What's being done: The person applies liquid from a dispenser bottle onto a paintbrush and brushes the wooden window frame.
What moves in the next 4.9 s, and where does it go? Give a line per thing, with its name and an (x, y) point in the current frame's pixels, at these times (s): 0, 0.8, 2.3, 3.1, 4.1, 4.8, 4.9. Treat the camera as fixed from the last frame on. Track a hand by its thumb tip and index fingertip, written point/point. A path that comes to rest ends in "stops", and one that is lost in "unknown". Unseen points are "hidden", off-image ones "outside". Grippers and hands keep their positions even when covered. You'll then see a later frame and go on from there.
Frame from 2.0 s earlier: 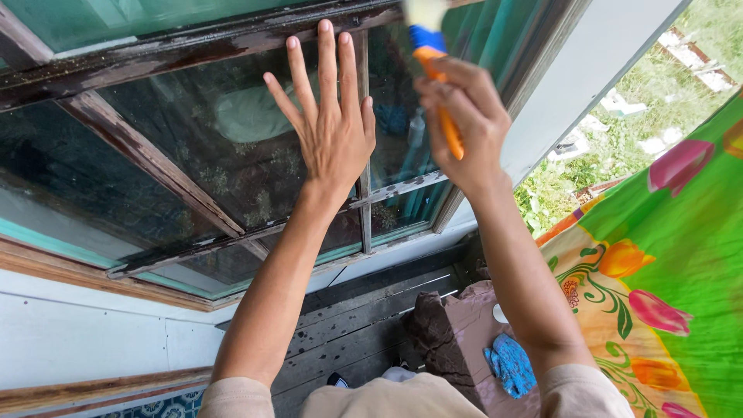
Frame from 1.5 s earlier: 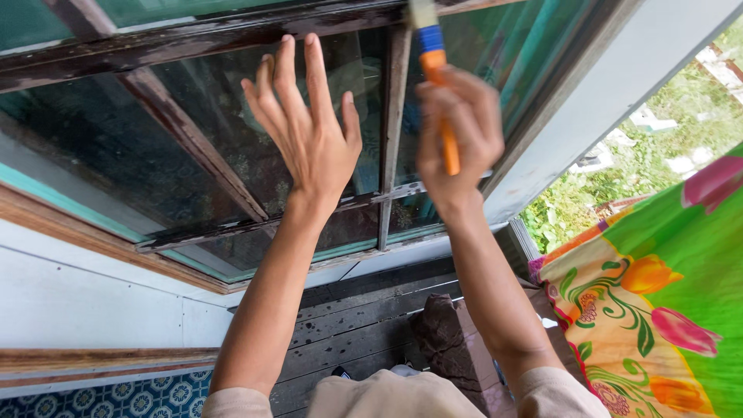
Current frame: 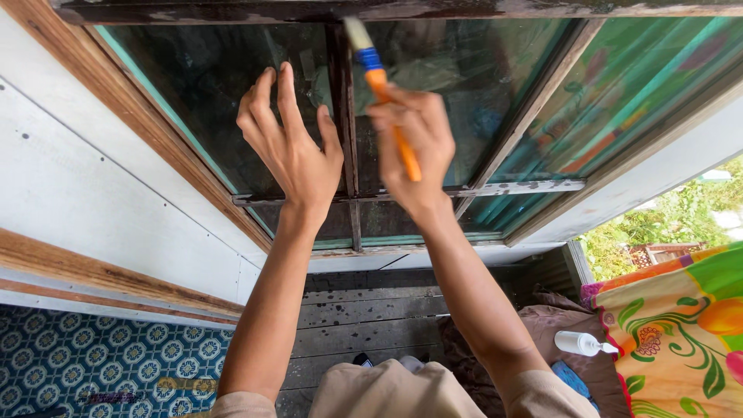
orange-handled paintbrush: (381, 93) (330, 87) (171, 109) (161, 127) (271, 118) (248, 140) (195, 163)
left hand: (320, 111)/(285, 67) (290, 124)/(250, 86) (195, 155)/(135, 129) (147, 167)/(87, 139) (189, 152)/(141, 119) (178, 169)/(135, 137) (182, 169)/(141, 137)
right hand: (386, 112)/(379, 108) (324, 102)/(317, 97) (175, 133)/(159, 128) (172, 150)/(157, 145) (257, 139)/(250, 136) (241, 155)/(238, 153) (207, 174)/(203, 169)

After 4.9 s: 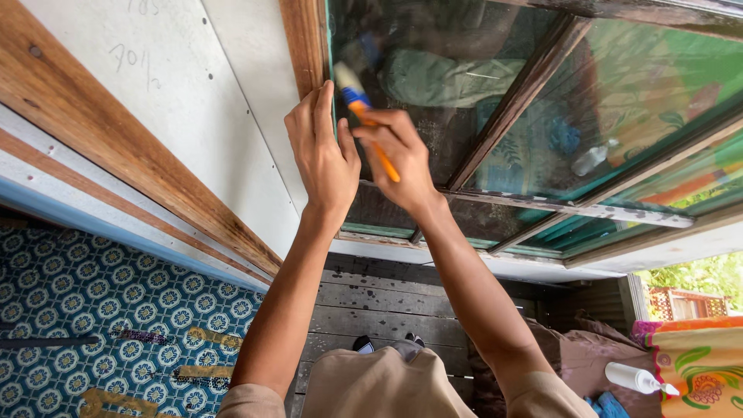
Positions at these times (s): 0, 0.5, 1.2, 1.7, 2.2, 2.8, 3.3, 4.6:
orange-handled paintbrush: (365, 118) (421, 123) (437, 148) (491, 125) (539, 101) (507, 111) (595, 92) (683, 120)
left hand: (342, 123)/(327, 82) (357, 123)/(345, 87) (386, 123)/(382, 79) (410, 121)/(411, 68) (417, 115)/(406, 62) (434, 115)/(429, 65) (459, 114)/(457, 63) (552, 108)/(577, 48)
right hand: (371, 132)/(370, 127) (413, 146)/(409, 139) (434, 157)/(438, 158) (473, 142)/(480, 145) (516, 129)/(515, 124) (503, 124)/(504, 127) (571, 118)/(567, 110) (664, 139)/(666, 136)

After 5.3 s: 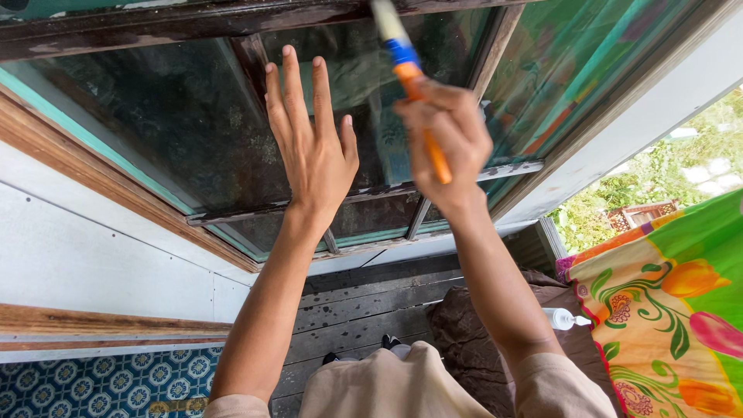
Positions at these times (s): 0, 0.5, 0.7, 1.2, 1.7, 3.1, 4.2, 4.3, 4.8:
orange-handled paintbrush: (412, 85) (493, 68) (408, 102) (477, 97) (503, 103) (692, 37) (638, 52) (609, 65) (589, 68)
left hand: (346, 115)/(317, 61) (373, 113)/(350, 64) (373, 114)/(350, 64) (370, 135)/(351, 82) (394, 139)/(381, 89) (503, 81)/(530, 18) (510, 90)/(529, 31) (507, 91)/(525, 32) (505, 96)/(515, 40)
right hand: (410, 111)/(406, 107) (467, 89)/(462, 87) (420, 121)/(418, 117) (462, 122)/(456, 117) (490, 128)/(484, 117) (666, 50)/(664, 44) (623, 70)/(616, 71) (602, 85)/(595, 85) (585, 85)/(579, 87)

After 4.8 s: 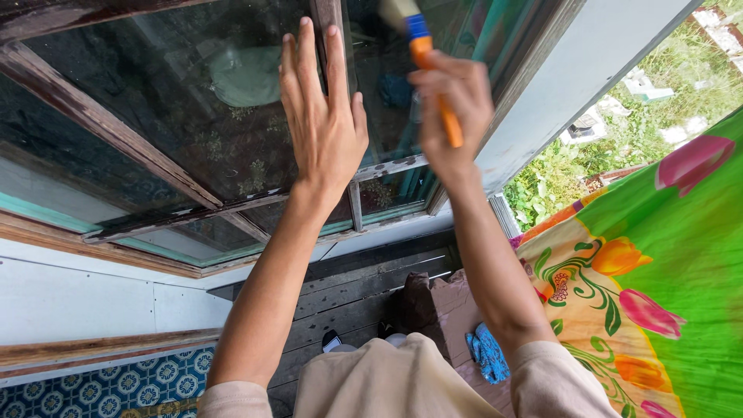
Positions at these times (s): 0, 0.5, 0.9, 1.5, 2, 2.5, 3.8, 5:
orange-handled paintbrush: (426, 63) (416, 73) (494, 89) (370, 80) (380, 108) (414, 150) (437, 187) (375, 219)
left hand: (356, 97)/(329, 37) (354, 102)/(327, 51) (352, 109)/(326, 54) (331, 122)/(295, 72) (306, 142)/(267, 100) (326, 166)/(302, 133) (353, 209)/(334, 179) (342, 222)/(321, 195)
right hand: (426, 83)/(419, 85) (412, 89)/(408, 86) (487, 95)/(481, 95) (376, 104)/(370, 98) (384, 126)/(376, 122) (408, 161)/(404, 159) (435, 196)/(430, 193) (377, 229)/(373, 227)

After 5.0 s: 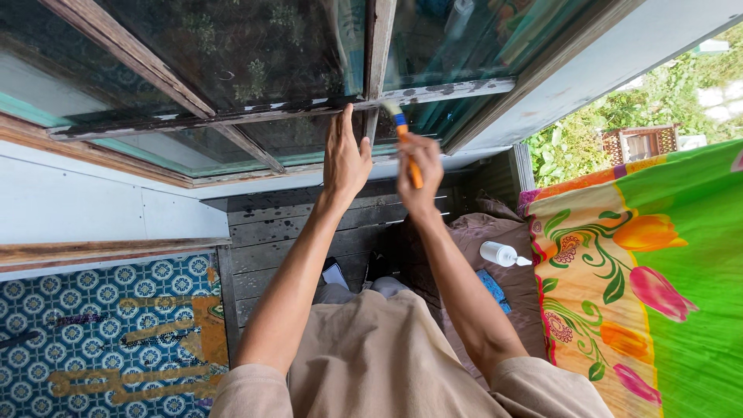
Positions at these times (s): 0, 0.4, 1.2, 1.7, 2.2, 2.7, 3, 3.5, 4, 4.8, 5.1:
orange-handled paintbrush: (405, 139) (371, 144) (290, 151) (245, 159) (245, 155) (209, 155) (140, 165) (53, 174) (134, 182) (123, 173) (199, 169)
left hand: (365, 139)/(346, 104) (343, 151)/(323, 117) (231, 166)/(209, 140) (202, 160)/(185, 139) (209, 141)/(194, 126) (149, 146)/(128, 135) (108, 160)/(88, 150) (67, 177)/(42, 167) (78, 182)/(59, 170) (108, 185)/(96, 173) (136, 175)/(120, 159)
right hand: (405, 152)/(401, 148) (369, 154)/(365, 151) (290, 161)/(285, 160) (243, 170)/(235, 168) (251, 163)/(247, 162) (213, 171)/(202, 165) (147, 182)/(135, 176) (65, 186)/(47, 178) (140, 194)/(134, 191) (135, 191)/(119, 181) (194, 182)/(187, 175)

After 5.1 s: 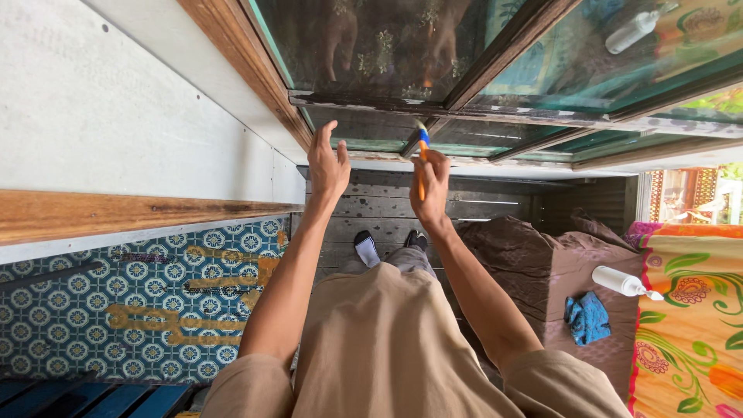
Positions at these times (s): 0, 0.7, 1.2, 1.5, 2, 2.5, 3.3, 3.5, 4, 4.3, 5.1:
orange-handled paintbrush: (423, 154) (399, 153) (396, 153) (417, 161) (339, 162) (413, 162) (390, 160) (438, 167) (469, 163) (567, 164) (530, 160)
left hand: (341, 142)/(333, 122) (344, 135)/(330, 109) (345, 140)/(333, 115) (349, 143)/(339, 120) (324, 169)/(312, 149) (348, 160)/(338, 138) (362, 161)/(354, 139) (382, 158)/(378, 134) (434, 151)/(433, 123) (455, 152)/(450, 123) (460, 157)/(452, 131)
right hand: (410, 166)/(409, 158) (391, 169)/(386, 158) (389, 168)/(383, 158) (412, 174)/(412, 165) (340, 174)/(334, 163) (406, 178)/(404, 168) (384, 170)/(381, 160) (431, 180)/(429, 169) (468, 173)/(465, 166) (553, 162)/(553, 158) (519, 168)/(517, 164)

